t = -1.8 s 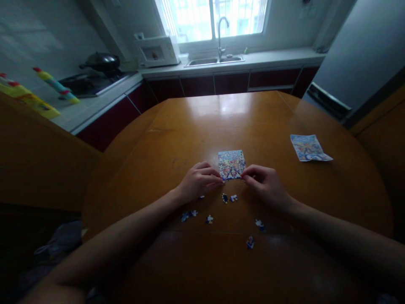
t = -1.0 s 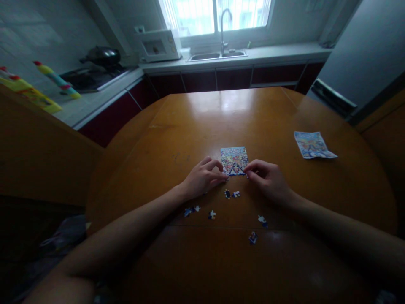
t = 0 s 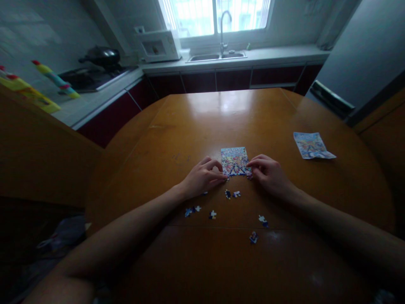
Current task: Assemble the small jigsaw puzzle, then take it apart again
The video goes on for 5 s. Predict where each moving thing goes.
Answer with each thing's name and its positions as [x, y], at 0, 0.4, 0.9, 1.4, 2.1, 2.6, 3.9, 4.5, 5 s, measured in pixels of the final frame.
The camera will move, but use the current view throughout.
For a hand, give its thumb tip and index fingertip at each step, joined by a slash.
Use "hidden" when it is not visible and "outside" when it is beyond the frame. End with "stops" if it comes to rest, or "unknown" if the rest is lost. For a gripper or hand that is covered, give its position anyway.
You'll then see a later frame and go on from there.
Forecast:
left hand: [225, 181]/[228, 180] [225, 182]/[226, 182] [225, 181]/[226, 180] [226, 181]/[226, 178] [224, 181]/[228, 179] [223, 178]/[229, 174] [215, 174]/[230, 174] [206, 162]/[216, 165] [202, 161]/[212, 160]
right hand: [253, 169]/[247, 168] [251, 171]/[245, 171] [248, 173]/[242, 174] [248, 174]/[242, 174] [248, 174]/[241, 175] [248, 175]/[241, 176] [250, 171]/[243, 166] [253, 169]/[245, 166] [241, 176]/[234, 175]

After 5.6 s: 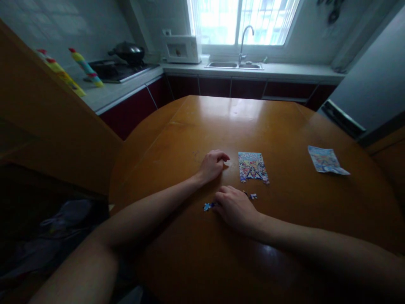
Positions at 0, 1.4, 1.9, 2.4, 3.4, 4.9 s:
white and navy jigsaw piece: [214, 204] [249, 176] [245, 178] stops
left hand: [220, 160]/[229, 161] [238, 178]/[245, 181] [246, 184]/[246, 177] [247, 181]/[245, 178] [238, 181]/[245, 184] [238, 180]/[245, 184]
right hand: [216, 206]/[218, 207] [254, 176]/[250, 177] [251, 178]/[250, 177] [250, 182]/[249, 181] [250, 182]/[247, 188] [251, 181]/[243, 172]

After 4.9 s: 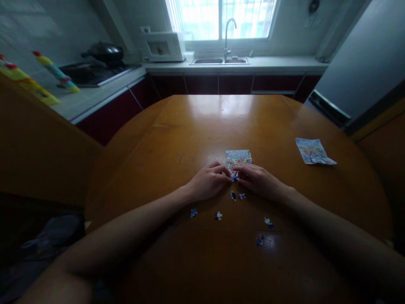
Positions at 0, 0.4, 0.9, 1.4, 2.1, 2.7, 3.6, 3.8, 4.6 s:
white and navy jigsaw piece: [234, 178] [234, 177] [235, 173] [233, 173] [244, 173] [249, 178] stops
left hand: [227, 181]/[234, 184] [226, 180]/[233, 183] [233, 180]/[232, 178] [233, 176]/[234, 170] [233, 179]/[234, 171] [225, 171]/[230, 170] [225, 174]/[230, 174] stops
right hand: [240, 180]/[231, 172] [242, 180]/[232, 171] [240, 177]/[238, 171] [234, 176]/[232, 172] [246, 177]/[242, 181] [252, 179]/[251, 184] [252, 179]/[250, 186] [255, 175]/[251, 177] [256, 174]/[249, 177]

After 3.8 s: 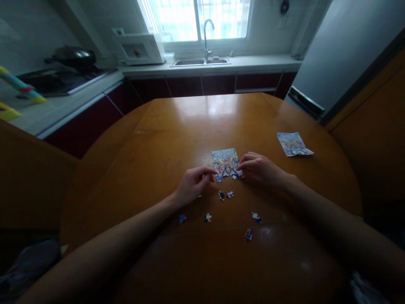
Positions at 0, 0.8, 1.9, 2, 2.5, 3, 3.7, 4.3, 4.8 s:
white and dark blue jigsaw piece: [256, 217] [256, 217] [256, 216] [254, 216] [254, 218] [220, 173] [217, 176] [221, 178] [221, 179]
left hand: [211, 175]/[217, 175] [210, 176]/[216, 176] [210, 175]/[216, 175] [209, 175]/[216, 175] [209, 175]/[216, 175] [219, 181]/[217, 176] [217, 179]/[218, 175] [215, 180]/[220, 182] [214, 180]/[220, 183]
right hand: [242, 173]/[238, 175] [243, 171]/[237, 176] [263, 220]/[258, 219] [263, 219]/[258, 219] [259, 220]/[261, 224] [221, 174]/[222, 172] [221, 179]/[218, 180] [227, 179]/[226, 184] [227, 180]/[225, 186]

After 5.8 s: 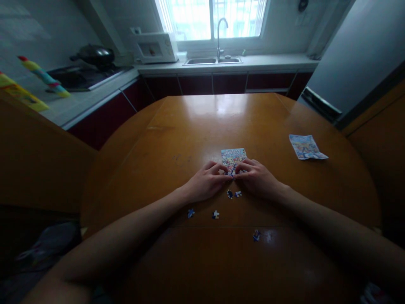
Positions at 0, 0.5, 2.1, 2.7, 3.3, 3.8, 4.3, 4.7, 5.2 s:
light blue jigsaw piece: [191, 213] [191, 213] [191, 213] [194, 203] [197, 194] [198, 196] [198, 195] [197, 195] [208, 189]
left hand: [226, 183]/[235, 180] [226, 183]/[231, 180] [191, 205]/[197, 206] [195, 205]/[200, 209] [181, 200]/[188, 201] [192, 197]/[197, 198] [195, 190]/[201, 194] [194, 196]/[199, 198] [207, 185]/[209, 184]
right hand: [239, 177]/[232, 181] [239, 180]/[237, 184] [254, 158]/[248, 160] stops

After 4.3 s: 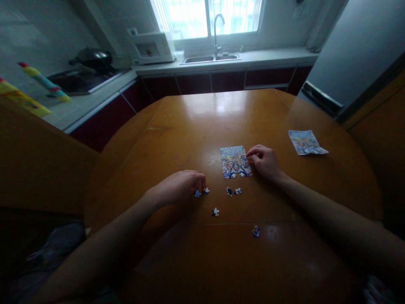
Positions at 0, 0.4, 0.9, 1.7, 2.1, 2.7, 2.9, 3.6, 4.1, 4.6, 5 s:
light blue jigsaw piece: [197, 193] [197, 193] [207, 187] [225, 178] [226, 179] [246, 150] [243, 163] [236, 174] stops
left hand: [195, 188]/[201, 192] [194, 195]/[199, 196] [207, 184]/[209, 182] [225, 178]/[220, 179] [228, 180]/[220, 181] [224, 179]/[234, 174] [227, 183]/[234, 176] [228, 186]/[236, 174] [229, 188]/[237, 176] [228, 187]/[236, 178] [222, 173]/[229, 165]
right hand: [252, 156]/[247, 158] [251, 156]/[247, 158] [252, 156]/[247, 158] [229, 184]/[226, 185] [230, 185]/[228, 187] [249, 155]/[247, 154] [246, 165]/[243, 166] [241, 177]/[238, 180] [242, 177]/[238, 180] [247, 173]/[239, 177] [246, 173]/[237, 177]

